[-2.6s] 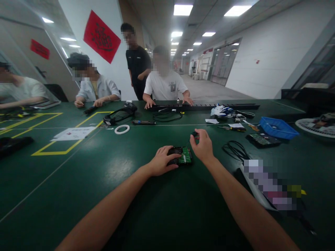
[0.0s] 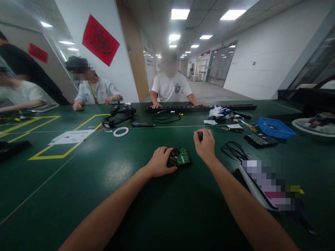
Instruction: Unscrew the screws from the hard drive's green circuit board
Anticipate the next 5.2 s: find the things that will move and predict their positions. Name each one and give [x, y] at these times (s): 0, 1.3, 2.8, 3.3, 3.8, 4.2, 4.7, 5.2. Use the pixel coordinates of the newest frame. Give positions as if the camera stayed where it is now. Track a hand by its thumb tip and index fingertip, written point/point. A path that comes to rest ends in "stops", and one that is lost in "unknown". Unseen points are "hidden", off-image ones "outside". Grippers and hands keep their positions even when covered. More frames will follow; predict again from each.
black hard drive: [178, 158] [171, 150] [83, 155] [94, 149] [105, 143] [170, 164] [177, 166] [177, 166]
green circuit board: [183, 157] [173, 142] [96, 145] [104, 148] [104, 148] [104, 148] [104, 148] [106, 146]
screwdriver with dark green handle: [200, 138] [189, 163] [204, 164] [205, 164] [203, 166] [208, 174] stops
left hand: [176, 168]/[175, 148] [163, 144]/[163, 146] [78, 148]/[85, 147] unknown
right hand: [197, 132]/[197, 132] [180, 149]/[179, 141] [195, 146]/[192, 147] [195, 147]/[192, 148] [192, 150]/[189, 151] [190, 156]/[189, 156] [190, 159]/[194, 165] [192, 159]/[194, 162]

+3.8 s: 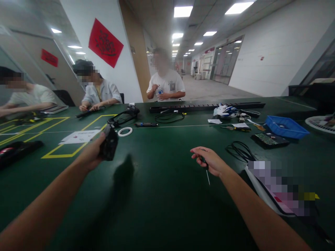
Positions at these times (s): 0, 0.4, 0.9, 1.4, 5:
black hard drive: [109, 143] [172, 164] [179, 166] stops
screwdriver with dark green handle: [206, 167] [211, 175] stops
left hand: [104, 135]/[111, 137] [167, 151]/[173, 156] [178, 149]/[175, 156] [109, 151]/[108, 142] [161, 145]/[160, 145]
right hand: [195, 150]/[192, 151] [193, 156]/[192, 156] [192, 159]/[197, 165] [195, 159]/[198, 162] [196, 159]/[197, 160]

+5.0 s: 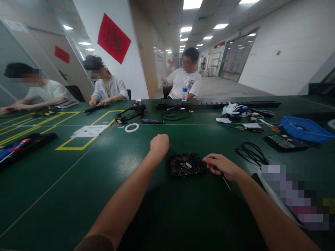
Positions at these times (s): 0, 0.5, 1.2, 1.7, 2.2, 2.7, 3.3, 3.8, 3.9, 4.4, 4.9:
green circuit board: hidden [156, 137] [173, 135] [202, 157] [202, 156] [198, 162] [197, 163] [196, 163] stops
screwdriver with dark green handle: [222, 176] [222, 175] [222, 174] [220, 169] [218, 169] [214, 172] [214, 173] [214, 175] [214, 175] [215, 176] [216, 177]
left hand: [168, 142]/[167, 143] [151, 137]/[154, 136] [169, 134]/[171, 132] [199, 162]/[201, 158] [188, 180]/[189, 150] [192, 169]/[192, 154] [193, 165]/[196, 157] [192, 167]/[195, 159] [192, 166]/[194, 159] [191, 166]/[196, 154] [185, 166]/[189, 169]
right hand: [204, 159]/[204, 160] [204, 158]/[205, 160] [204, 157]/[205, 158] [209, 151]/[211, 152] [209, 151]/[210, 151] [203, 155]/[205, 155] [201, 156]/[202, 155] [199, 162]/[200, 149] [199, 162]/[200, 149] [198, 166]/[199, 151] [198, 166]/[198, 152]

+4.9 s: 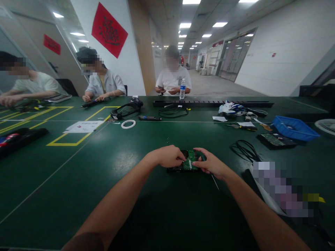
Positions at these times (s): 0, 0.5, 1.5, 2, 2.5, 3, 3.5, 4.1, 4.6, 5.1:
left hand: [182, 162]/[186, 165] [181, 168]/[183, 171] [185, 173]/[184, 170] [188, 174]/[188, 170] [163, 140]/[165, 138] [167, 141]/[166, 142] [165, 141]/[165, 142] [165, 140]/[165, 142] [164, 142]/[164, 141] [169, 139]/[171, 138]
right hand: [194, 163]/[194, 149] [194, 164]/[195, 150] [195, 157]/[195, 150] [193, 160]/[194, 151] [193, 160]/[194, 153] [193, 160]/[194, 153] [192, 160]/[194, 153] [196, 156]/[197, 153] [196, 156]/[197, 154] [199, 152]/[200, 153]

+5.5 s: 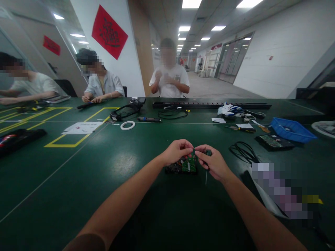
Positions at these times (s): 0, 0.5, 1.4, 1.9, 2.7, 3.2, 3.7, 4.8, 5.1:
screwdriver with dark green handle: [207, 168] [207, 156] [211, 166] [214, 166] [195, 145] stops
left hand: [194, 150]/[193, 149] [195, 149]/[193, 149] [191, 151]/[192, 149] [189, 175]/[190, 163] [189, 171]/[190, 161] stops
right hand: [197, 152]/[196, 150] [195, 153]/[196, 152] [200, 149]/[201, 150] [200, 154]/[201, 156] [193, 149]/[192, 149] stops

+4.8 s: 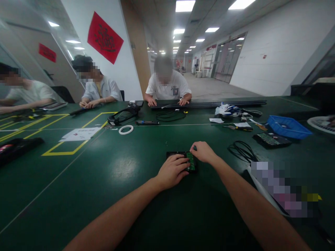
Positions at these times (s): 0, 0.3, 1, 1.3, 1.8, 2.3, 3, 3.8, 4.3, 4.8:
screwdriver with dark green handle: [195, 149] [193, 149] [193, 149] [193, 149] [193, 150] [193, 150] [196, 145] [198, 137] [198, 136] [195, 137]
right hand: [192, 149]/[192, 151] [190, 151]/[191, 152] [189, 151]/[190, 152] [189, 151]/[191, 152] [191, 151]/[190, 152] [190, 151]/[191, 153] [193, 145]/[193, 144] [197, 137]/[198, 129] [197, 137]/[200, 127] [195, 137]/[197, 128]

